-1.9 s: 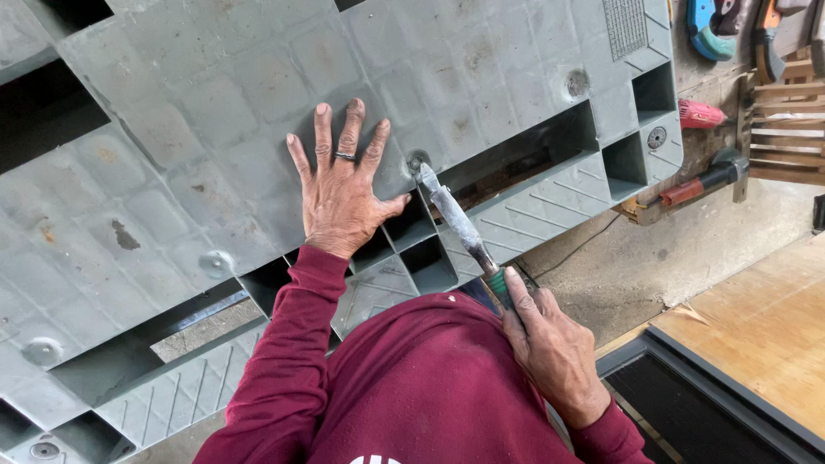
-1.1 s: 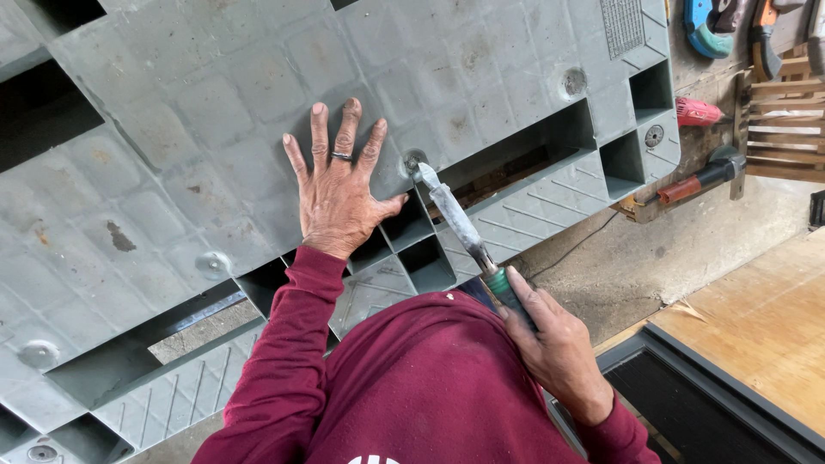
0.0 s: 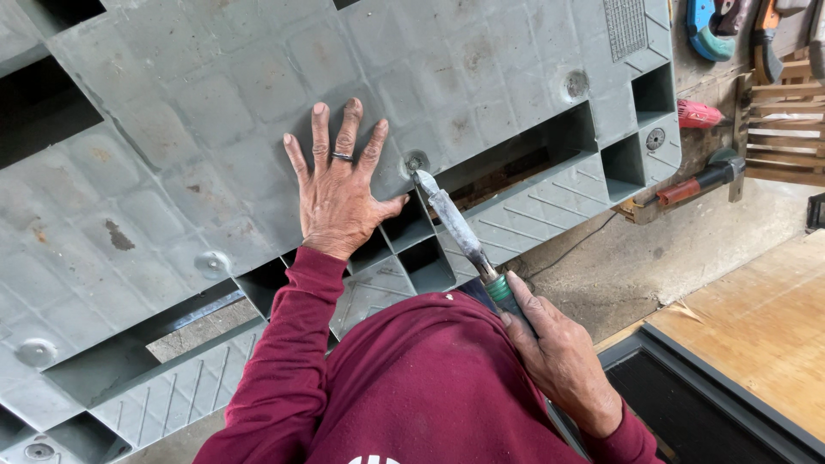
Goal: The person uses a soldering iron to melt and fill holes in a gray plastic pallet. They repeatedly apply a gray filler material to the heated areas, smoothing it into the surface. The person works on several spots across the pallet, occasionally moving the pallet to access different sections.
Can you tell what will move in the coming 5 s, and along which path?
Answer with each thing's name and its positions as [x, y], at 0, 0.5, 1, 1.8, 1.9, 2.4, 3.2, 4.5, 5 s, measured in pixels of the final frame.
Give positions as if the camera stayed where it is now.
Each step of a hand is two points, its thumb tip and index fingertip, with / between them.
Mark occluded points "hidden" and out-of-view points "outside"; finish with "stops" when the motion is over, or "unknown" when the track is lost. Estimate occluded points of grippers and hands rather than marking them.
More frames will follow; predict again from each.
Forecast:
soldering iron with green and black handle: [489, 273] [487, 273] [486, 274] [493, 279] [494, 277] [508, 263] [506, 258] [505, 266] [503, 268]
right hand: [506, 320]/[513, 269] [504, 321]/[511, 270] [503, 322]/[512, 271] [510, 324]/[514, 272] [516, 323]/[517, 270] [537, 310]/[529, 253] [532, 299]/[529, 250] [526, 304]/[525, 253] [526, 302]/[517, 262]

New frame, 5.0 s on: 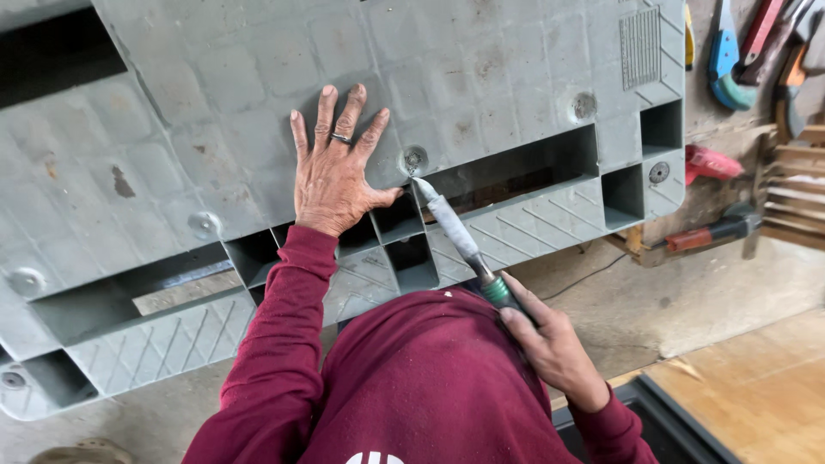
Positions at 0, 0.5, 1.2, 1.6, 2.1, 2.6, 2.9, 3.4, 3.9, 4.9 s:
soldering iron with green and black handle: [486, 276] [464, 291] [462, 280] [462, 278] [467, 283] [461, 282] [462, 281] [465, 287] stops
right hand: [504, 313]/[502, 273] [488, 328]/[473, 300] [486, 312]/[468, 286] [485, 308]/[467, 281] [491, 314]/[473, 287] [485, 312]/[468, 288] [487, 311]/[464, 290] [493, 320]/[468, 295] stops

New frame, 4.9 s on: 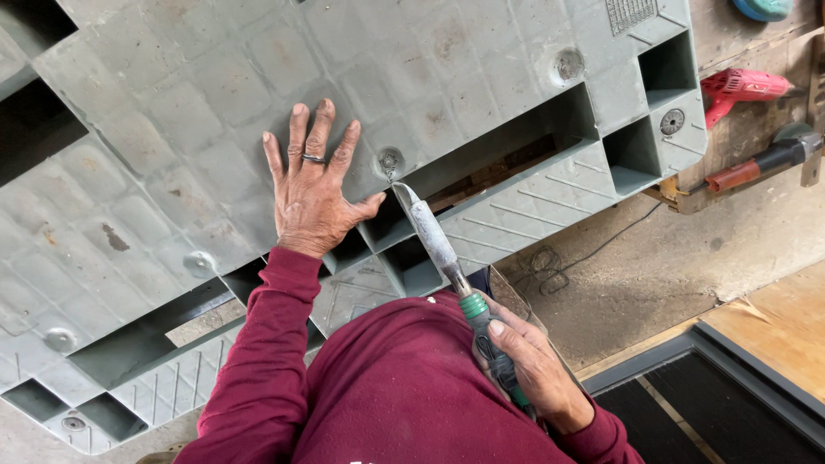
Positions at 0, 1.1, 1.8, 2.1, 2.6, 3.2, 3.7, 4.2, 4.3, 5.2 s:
soldering iron with green and black handle: [465, 291] [469, 267] [476, 269] [469, 259] [473, 264] [494, 223] [486, 199] [506, 262] [475, 278] [459, 281]
left hand: [381, 201]/[359, 124] [380, 201]/[357, 125] [379, 204]/[357, 127] [379, 204]/[356, 126] [380, 203]/[356, 126] [377, 204]/[353, 127] [377, 207]/[349, 126] [379, 205]/[333, 123] stops
right hand: [496, 325]/[473, 296] [493, 309]/[487, 256] [501, 308]/[492, 259] [492, 300]/[489, 246] [504, 308]/[492, 258] [552, 269]/[503, 213] [572, 237]/[510, 200] [525, 322]/[527, 281] [503, 322]/[500, 301] [480, 321]/[479, 276]

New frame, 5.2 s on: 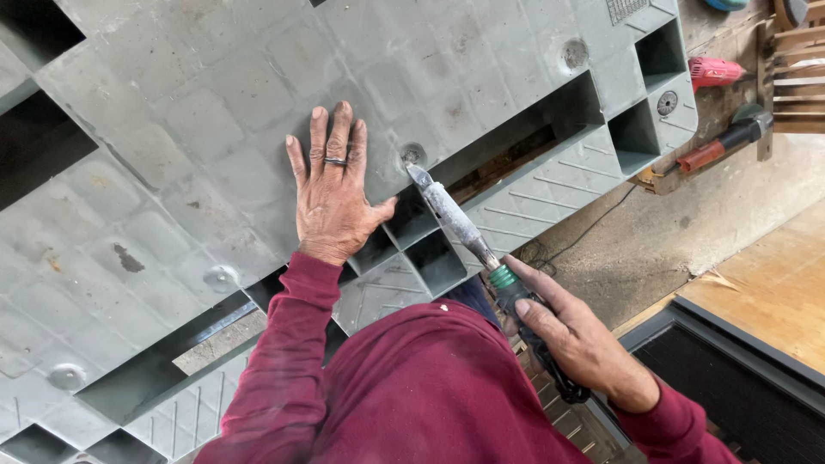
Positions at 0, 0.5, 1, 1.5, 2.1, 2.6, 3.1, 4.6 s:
soldering iron with green and black handle: [494, 266] [499, 262] [533, 210] [536, 148] [526, 162] [534, 184] [532, 197] [517, 151]
right hand: [523, 301]/[510, 260] [526, 301]/[519, 258] [574, 234]/[556, 203] [593, 158]/[570, 131] [630, 181]/[550, 164] [595, 226]/[554, 166] [595, 239]/[557, 175] [622, 162]/[534, 151]

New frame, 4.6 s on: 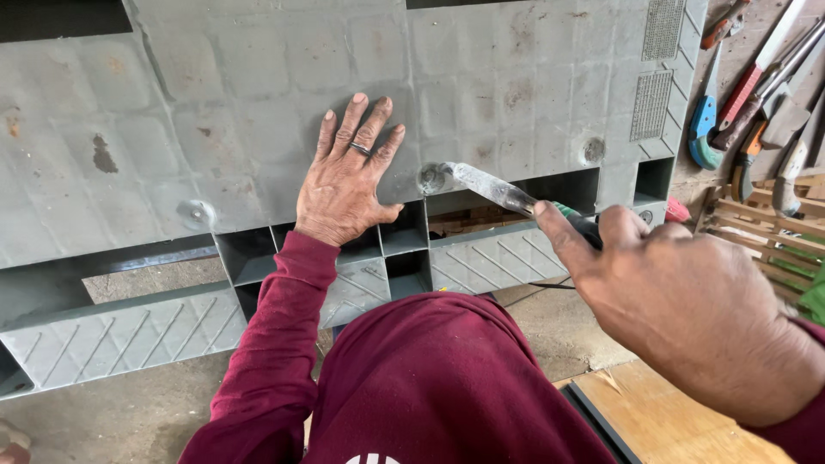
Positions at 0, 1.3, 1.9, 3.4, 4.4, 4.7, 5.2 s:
soldering iron with green and black handle: [539, 210] [536, 241] [538, 217] [535, 238] [555, 225] [546, 231] [539, 251]
right hand: [622, 255]/[553, 216] [571, 289]/[565, 226] [588, 267]/[581, 219] [566, 292]/[559, 232] [613, 259]/[589, 235] [616, 264]/[594, 248] [581, 270]/[568, 238]

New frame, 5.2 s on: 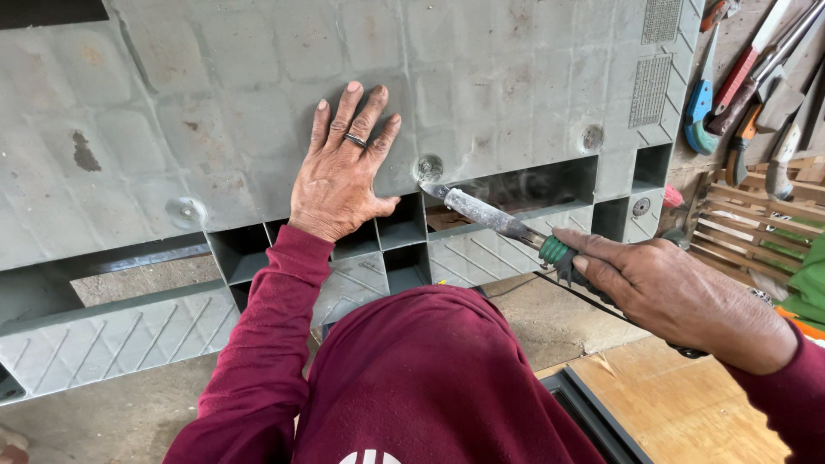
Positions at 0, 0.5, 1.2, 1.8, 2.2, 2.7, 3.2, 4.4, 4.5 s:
soldering iron with green and black handle: [541, 242] [549, 219] [544, 227] [524, 252] [512, 259] [518, 252] [521, 241] [523, 223] [530, 225]
right hand: [584, 261]/[570, 228] [601, 266]/[582, 213] [598, 299]/[568, 227] [549, 298]/[540, 240] [532, 325]/[537, 257] [547, 324]/[538, 248] [550, 293]/[560, 246] [582, 297]/[553, 231] [578, 305]/[553, 228]

